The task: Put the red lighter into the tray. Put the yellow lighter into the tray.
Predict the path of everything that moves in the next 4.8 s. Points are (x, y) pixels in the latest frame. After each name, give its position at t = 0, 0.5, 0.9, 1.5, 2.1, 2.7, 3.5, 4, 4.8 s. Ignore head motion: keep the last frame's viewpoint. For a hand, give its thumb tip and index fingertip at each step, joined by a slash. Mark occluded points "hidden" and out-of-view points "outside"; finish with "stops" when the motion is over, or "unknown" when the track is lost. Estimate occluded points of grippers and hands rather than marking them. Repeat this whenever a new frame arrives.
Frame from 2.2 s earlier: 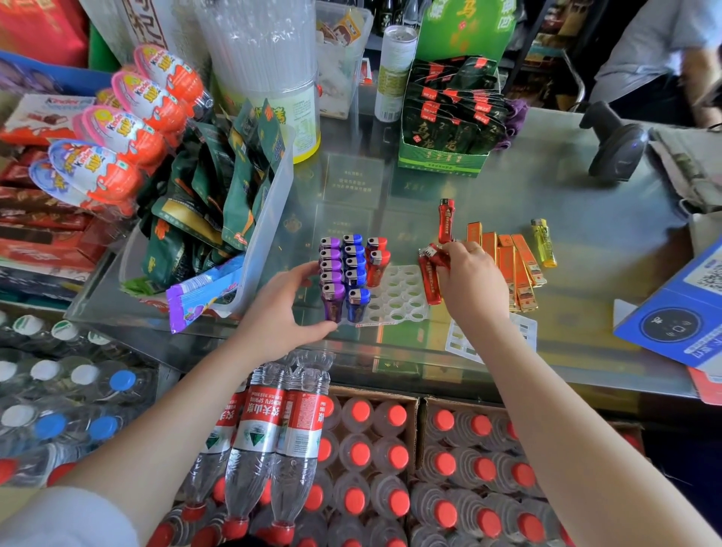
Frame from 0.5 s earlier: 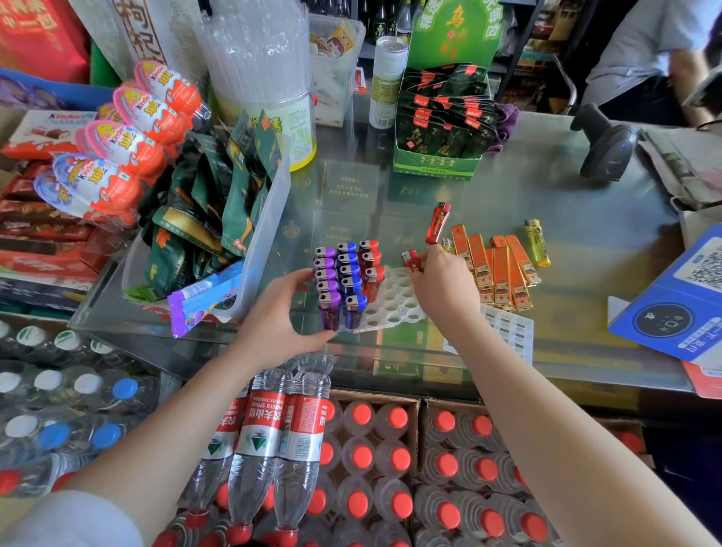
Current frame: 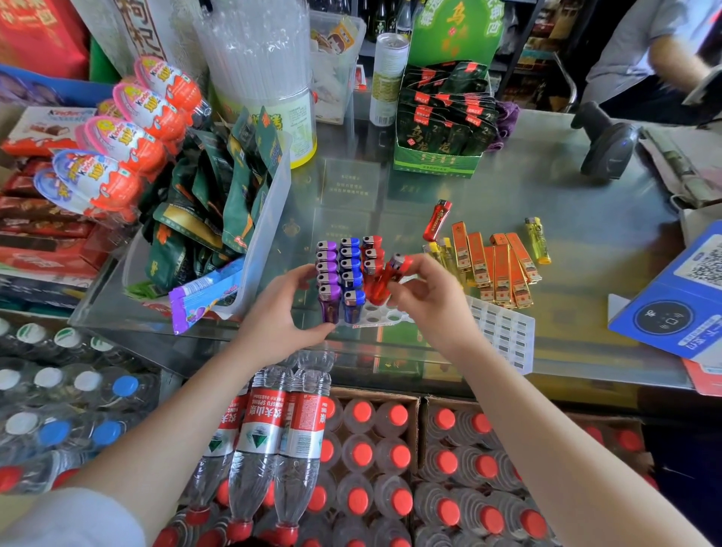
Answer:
red lighter: (437, 220) (437, 220) (440, 215) (406, 213) (401, 290) (387, 290) (380, 296) stops
yellow lighter: (433, 253) (433, 253) (433, 253) (433, 253) (433, 253) (433, 253) (433, 253) (431, 254) (410, 245)
white tray with round holes: (378, 309) (373, 312) (385, 294) (385, 294) (380, 300) (376, 305) (380, 298) (387, 293) (386, 298)
left hand: (335, 323)/(324, 267) (336, 324)/(325, 270) (341, 320)/(328, 271) (339, 319)/(327, 270) (337, 321)/(328, 268) (341, 322)/(328, 267) (346, 318)/(333, 267) (348, 317)/(336, 265) (342, 327)/(332, 267)
right hand: (391, 285)/(390, 273) (377, 294)/(376, 283) (433, 225)/(423, 221) (406, 222)/(410, 209) (391, 303)/(394, 290) (380, 304)/(388, 295) (388, 310)/(393, 309) (417, 277)/(416, 270) (404, 251)/(409, 248)

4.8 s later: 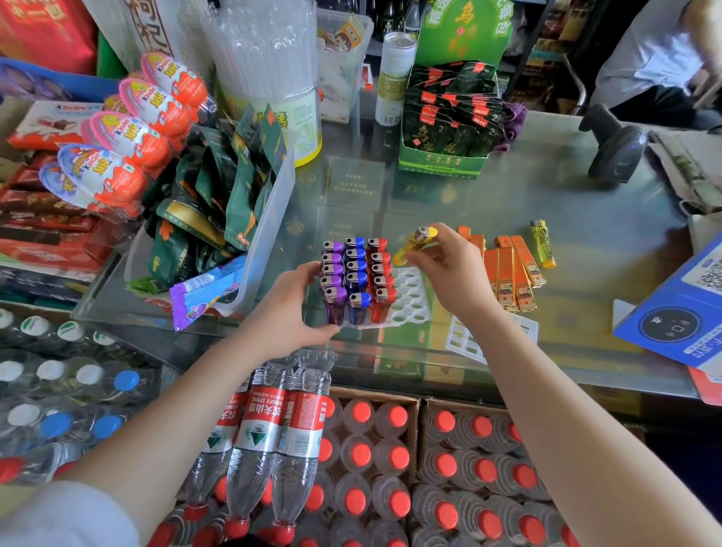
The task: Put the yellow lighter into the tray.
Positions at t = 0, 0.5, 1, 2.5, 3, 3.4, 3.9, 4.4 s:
yellow lighter: (413, 246) (399, 250) (413, 237) stops
yellow lighter: (451, 257) (451, 257) (436, 243) (428, 250) (421, 255) (418, 249) stops
white tray with round holes: (388, 299) (388, 301) (394, 297) (399, 294) (398, 294) (400, 287) stops
orange lighter: (478, 242) (478, 242) (478, 242) (478, 242) (478, 242) (478, 242) (475, 245) (440, 239)
orange lighter: hidden hidden hidden hidden hidden hidden (493, 231) (445, 216)
left hand: (343, 326)/(334, 266) (343, 320)/(340, 266) (350, 318)/(343, 261) (357, 312)/(352, 254) (356, 313)/(351, 254) (362, 305)/(358, 253) (359, 308)/(355, 258) (357, 306)/(361, 254)
right hand: (407, 252)/(412, 248) (397, 264)/(405, 260) (450, 254)/(450, 247) (417, 261)/(417, 246) (416, 265)/(417, 252) (454, 267)/(480, 247) (453, 265)/(455, 234) (478, 252)/(471, 233)

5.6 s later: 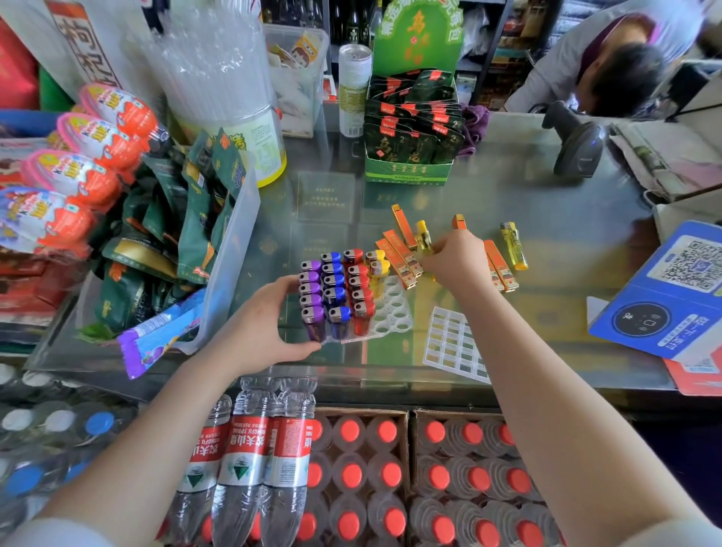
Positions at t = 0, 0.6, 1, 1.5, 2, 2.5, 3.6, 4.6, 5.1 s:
yellow lighter: (424, 239) (391, 282) (384, 278) (369, 280) (369, 280) (369, 280) (369, 280) hidden hidden
yellow lighter: (514, 246) (514, 246) (514, 246) (514, 240) (493, 228) (389, 280) (357, 298) (327, 179) (327, 179)
white tray with round holes: (370, 311) (368, 321) (365, 320) (375, 307) (380, 306) (356, 322) (340, 330) (305, 226) (311, 197)
left hand: (324, 344)/(316, 281) (328, 332)/(323, 274) (334, 332)/(321, 264) (345, 325)/(323, 261) (351, 326)/(332, 259) (317, 349)/(299, 278) (310, 349)/(296, 280) (273, 221)/(281, 172) (261, 202)/(267, 178)
right hand: (433, 261)/(433, 264) (384, 300)/(389, 296) (379, 293)/(391, 284) (526, 254)/(517, 247) (508, 243)/(499, 237) (380, 303)/(390, 300) (353, 313)/(367, 305) (331, 237)/(353, 233) (328, 205)/(350, 201)

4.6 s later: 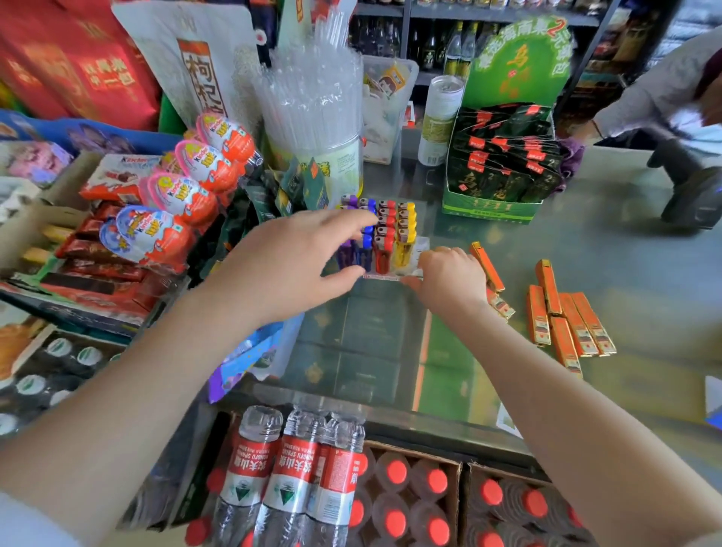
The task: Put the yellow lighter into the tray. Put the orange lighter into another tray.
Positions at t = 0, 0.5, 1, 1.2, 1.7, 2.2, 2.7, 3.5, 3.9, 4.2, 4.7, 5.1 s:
white tray with round holes: (386, 263) (386, 226) (396, 229) stops
white tray with rectangular slots: (510, 420) (510, 420) (510, 420) (559, 429) (460, 407) (428, 388) (420, 378) (416, 376) (417, 377) (417, 378) (417, 379) (427, 373)
orange lighter: (496, 306) (496, 306) (496, 306) (496, 306) (496, 306) (469, 299) (453, 300) (405, 322) (403, 320) (394, 323) stops
left hand: (363, 263)/(374, 211) (351, 241)/(356, 213) (370, 295)/(373, 262) (409, 366)/(413, 331) (403, 419)/(405, 346) (397, 410)/(391, 326) (397, 411)/(390, 331) (394, 401)/(388, 325) (391, 400)/(387, 322) (391, 400)/(385, 323) (392, 399)/(388, 323) (396, 399)/(393, 320)
right hand: (403, 270)/(426, 267) (402, 235)/(424, 232) (446, 287)/(451, 276) (534, 373)/(529, 361) (456, 361)/(454, 350) (477, 301)/(479, 294) (456, 301)/(463, 297) (404, 322)/(407, 314) (408, 315)/(404, 311) (399, 318)/(399, 314) (387, 326)/(393, 314) (490, 302)/(491, 289)

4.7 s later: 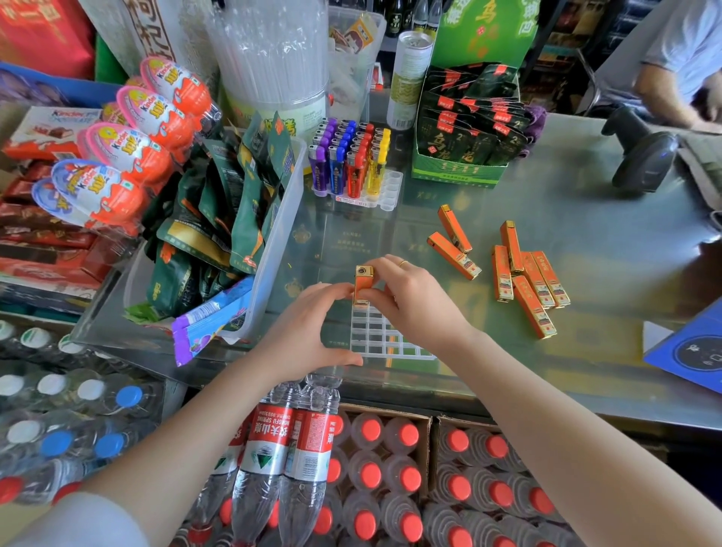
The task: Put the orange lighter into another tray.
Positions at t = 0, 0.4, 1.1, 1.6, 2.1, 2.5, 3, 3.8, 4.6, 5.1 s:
white tray with rectangular slots: (390, 332) (402, 326) (400, 327) (398, 340) (394, 340) (397, 340) (398, 338) (392, 336) (406, 324) (408, 328)
orange lighter: (453, 255) (450, 252) (426, 271) (428, 284) (403, 290) (434, 299) (424, 287) (388, 281) stops
orange lighter: (455, 228) (455, 228) (455, 228) (455, 228) (455, 228) (455, 228) (455, 228) (455, 228) (452, 222) (433, 239)
right hand: (360, 286)/(365, 275) (458, 262)/(459, 250) (437, 277)/(434, 264) (426, 278)/(429, 268) (409, 274)/(408, 255) (434, 270)/(415, 268) (399, 297)/(405, 283) (378, 291)/(391, 291) (454, 224)/(456, 213) (434, 250)/(441, 241)

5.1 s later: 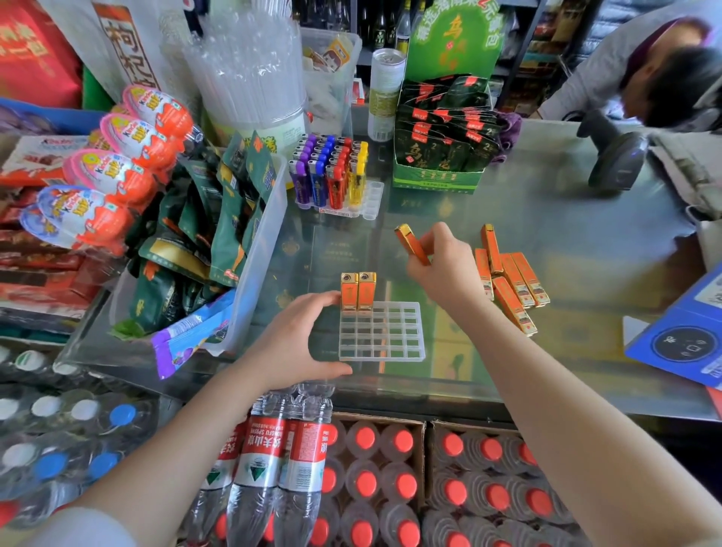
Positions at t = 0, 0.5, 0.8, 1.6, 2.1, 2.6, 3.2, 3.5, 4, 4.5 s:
white tray with rectangular slots: (381, 332) (381, 333) (377, 335) (376, 338) (369, 342) (401, 331) (397, 336) (394, 339) (387, 342) (387, 343)
orange lighter: (413, 245) (381, 306) (363, 302) (352, 302) (349, 304) (364, 308) stops
orange lighter: (513, 306) (513, 306) (513, 306) (513, 306) (513, 306) (506, 292) (433, 306) (405, 303) (387, 308) (382, 306)
left hand: (356, 369)/(346, 293) (358, 367)/(344, 297) (358, 363)/(350, 292) (358, 362)/(355, 293) (358, 362)/(352, 294) (373, 360)/(371, 291) (367, 365)/(359, 296) stops
right hand: (415, 255)/(421, 246) (379, 311)/(376, 293) (365, 305)/(370, 285) (352, 303)/(356, 284) (352, 305)/(350, 275) (522, 304)/(527, 301) (426, 317)/(422, 292) (399, 306)/(405, 302) (382, 311)/(397, 298) (395, 307)/(405, 303)

